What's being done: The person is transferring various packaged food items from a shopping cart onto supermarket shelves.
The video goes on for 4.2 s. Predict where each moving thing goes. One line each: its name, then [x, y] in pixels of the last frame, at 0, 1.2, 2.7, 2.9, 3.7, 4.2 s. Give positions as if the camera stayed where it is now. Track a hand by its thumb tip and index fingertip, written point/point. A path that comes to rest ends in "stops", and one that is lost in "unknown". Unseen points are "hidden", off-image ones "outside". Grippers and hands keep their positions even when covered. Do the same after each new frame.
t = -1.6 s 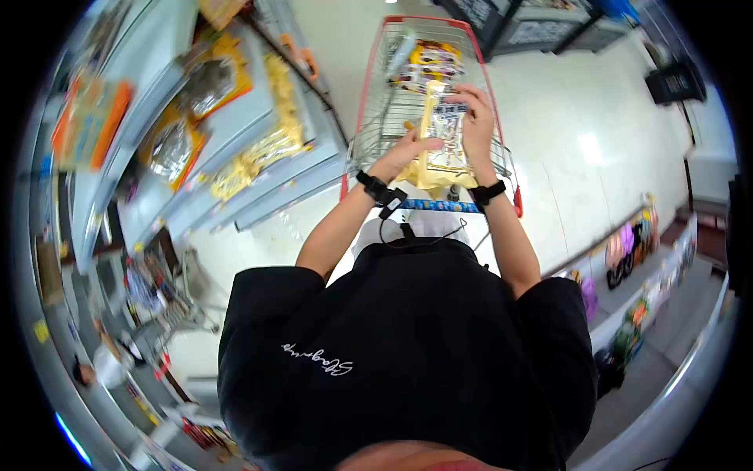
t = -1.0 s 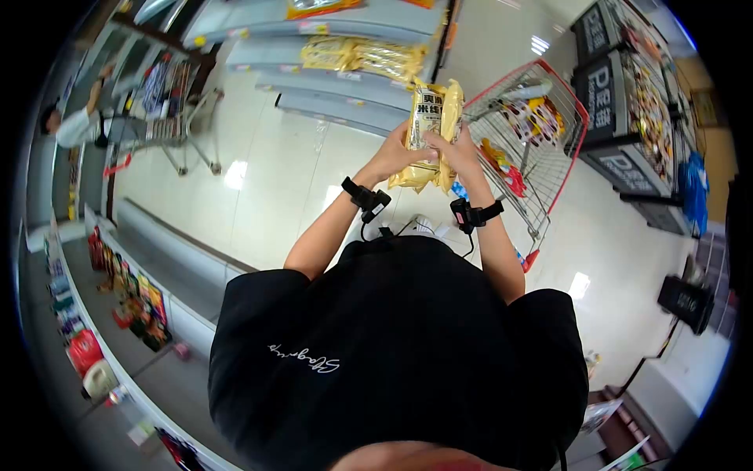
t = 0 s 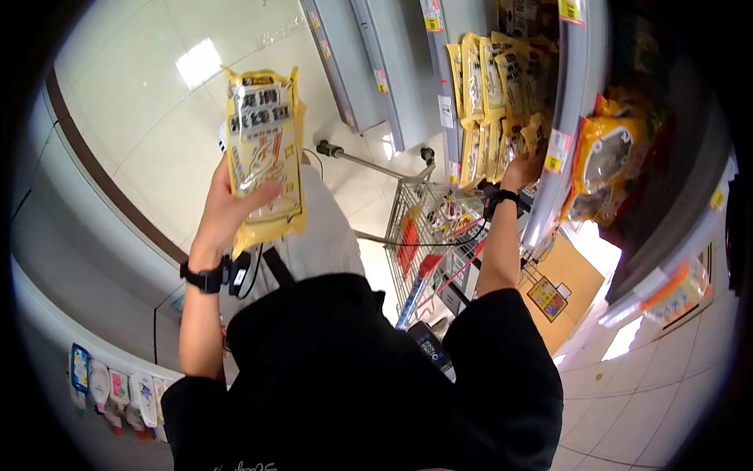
pale yellow rice noodle packet: [264, 153] [454, 105] [539, 84] [539, 84] hidden hidden
pale yellow rice noodle packet: hidden [397, 108] [404, 130] [416, 107] [527, 87] [517, 79]
left hand: [279, 187]/[268, 143] [402, 136]/[398, 107] [396, 148]/[396, 109] [410, 159]/[409, 116] [361, 169]/[380, 151] [358, 154]/[371, 148]
right hand: [523, 151]/[539, 144] [435, 100]/[450, 89] [427, 125]/[422, 112] [429, 122]/[442, 111] [537, 118]/[548, 120] [510, 144]/[532, 146]

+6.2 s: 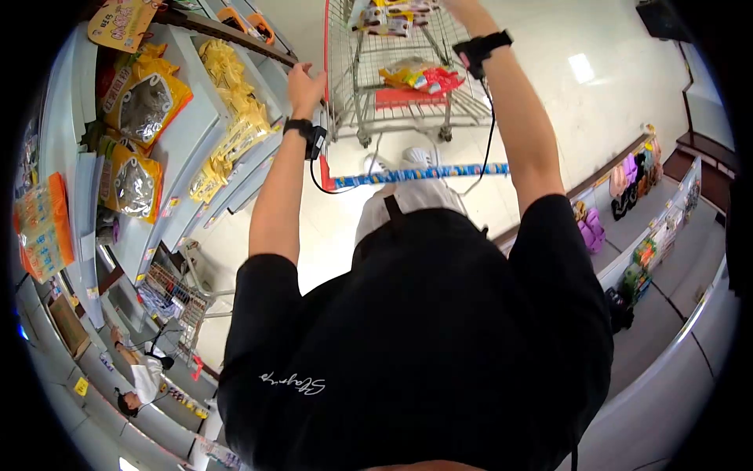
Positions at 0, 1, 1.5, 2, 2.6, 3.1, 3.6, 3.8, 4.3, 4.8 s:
red-trimmed wire shopping cart: [400, 77] [399, 46] [385, 46] [390, 53] [306, 222] [306, 222] [306, 222] [306, 222] [306, 222] [388, 90]
orange-yellow vermicelli bag: [418, 78] [412, 66] [403, 69] [387, 71] [278, 197] [176, 230] [137, 159] [142, 149] [147, 155] [147, 155]

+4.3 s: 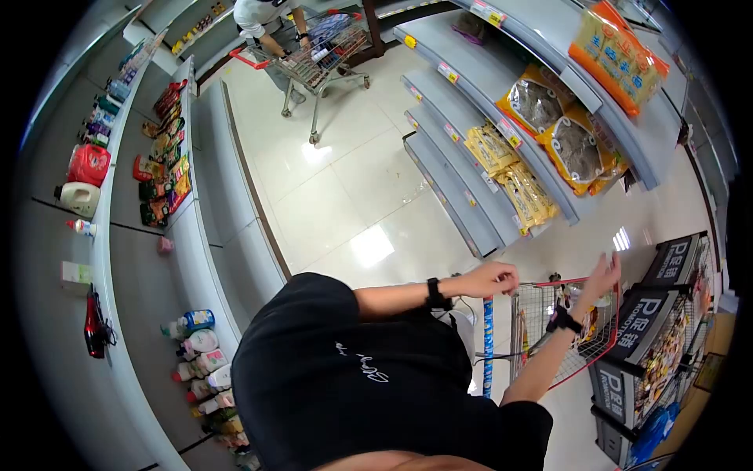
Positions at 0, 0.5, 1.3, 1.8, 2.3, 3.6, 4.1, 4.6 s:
orange-yellow vermicelli bag: [524, 334] [524, 334] [527, 336] [530, 333] [548, 352] [551, 214] [576, 151] [576, 155]
left hand: [514, 283]/[512, 289] [512, 329]/[500, 318] [513, 320]/[502, 315] [512, 320]/[501, 315] [511, 321]/[504, 315] [517, 207]/[523, 197] [557, 149]/[559, 120] [560, 152]/[574, 132]
right hand: [604, 254]/[616, 253] [568, 350]/[567, 349] [517, 344]/[520, 341] [525, 343]/[527, 348] [562, 362]/[562, 357] [598, 248]/[603, 242] [588, 162]/[609, 160] [570, 162]/[590, 151]

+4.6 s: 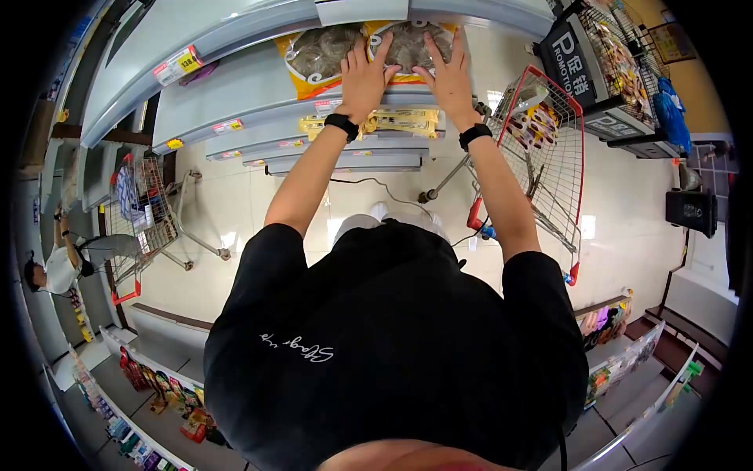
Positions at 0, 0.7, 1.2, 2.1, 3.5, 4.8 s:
red-trimmed wire shopping cart: [535, 159] [535, 159] [535, 159] [538, 176] [535, 165] [526, 161]
green and clear vermicelli bag: [531, 94] [531, 94] [531, 94] [531, 94] [531, 94] [541, 107]
left hand: [397, 69]/[390, 38] [324, 60]/[285, 45] [310, 52]/[293, 35] [510, 252]/[513, 245] [571, 248]/[565, 241] [561, 253]/[553, 246]
right hand: [417, 68]/[426, 38] [431, 99]/[438, 68] [427, 100]/[430, 69] [586, 259]/[584, 257] [600, 135]/[597, 128] [553, 100]/[551, 95]

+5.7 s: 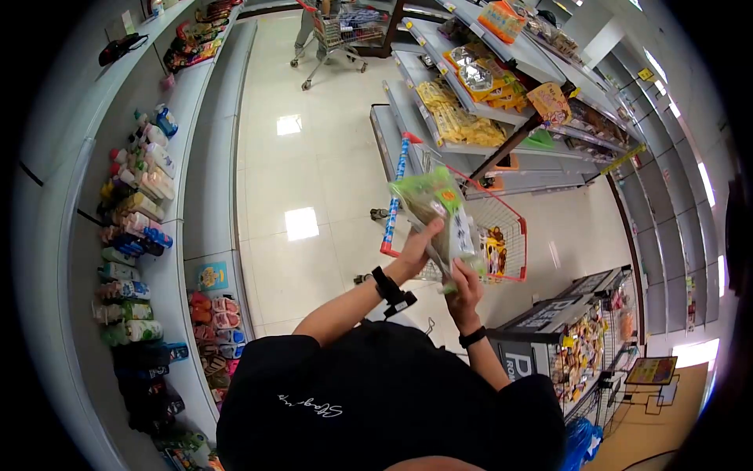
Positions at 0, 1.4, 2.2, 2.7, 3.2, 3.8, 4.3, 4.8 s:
green and clear vermicelli bag: [439, 224] [322, 76] [348, 59] [379, 46] [373, 27] outside outside outside
left hand: [435, 219]/[441, 211] [301, 82]/[317, 71] [338, 51]/[346, 55] [354, 38]/[367, 42] [362, 19]/[373, 20] outside outside outside
right hand: [443, 278]/[449, 264] [305, 91]/[338, 83] [338, 56]/[356, 61] [371, 51]/[374, 56] [367, 21]/[377, 27] [415, 5]/[430, 6] [414, 24]/[418, 25] [412, 23]/[414, 25]

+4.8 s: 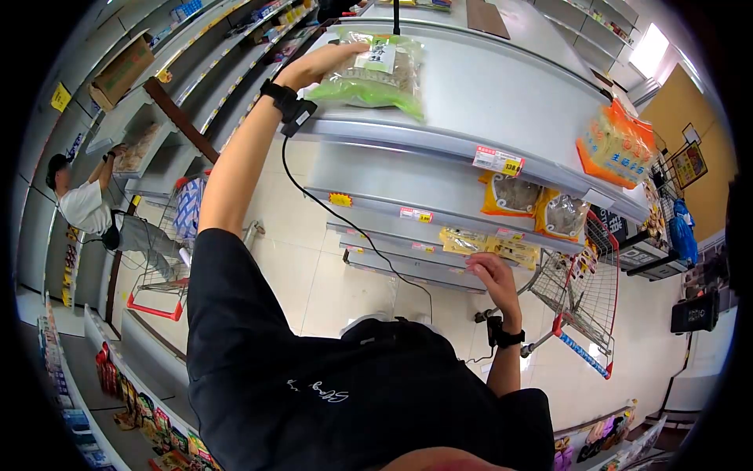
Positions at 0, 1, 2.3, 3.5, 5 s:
red-trimmed wire shopping cart: [582, 288] [582, 288] [579, 297] [560, 295] [560, 295]
green and clear vermicelli bag: [371, 73] [389, 87] hidden hidden hidden
left hand: [365, 48]/[363, 62] [436, 186]/[439, 193] [579, 351]/[576, 347] [650, 297]/[647, 301] [585, 252]/[577, 267]
right hand: [477, 268]/[473, 260] [495, 321]/[490, 319] [643, 383]/[639, 384] [672, 316]/[670, 315] [648, 245]/[646, 246]

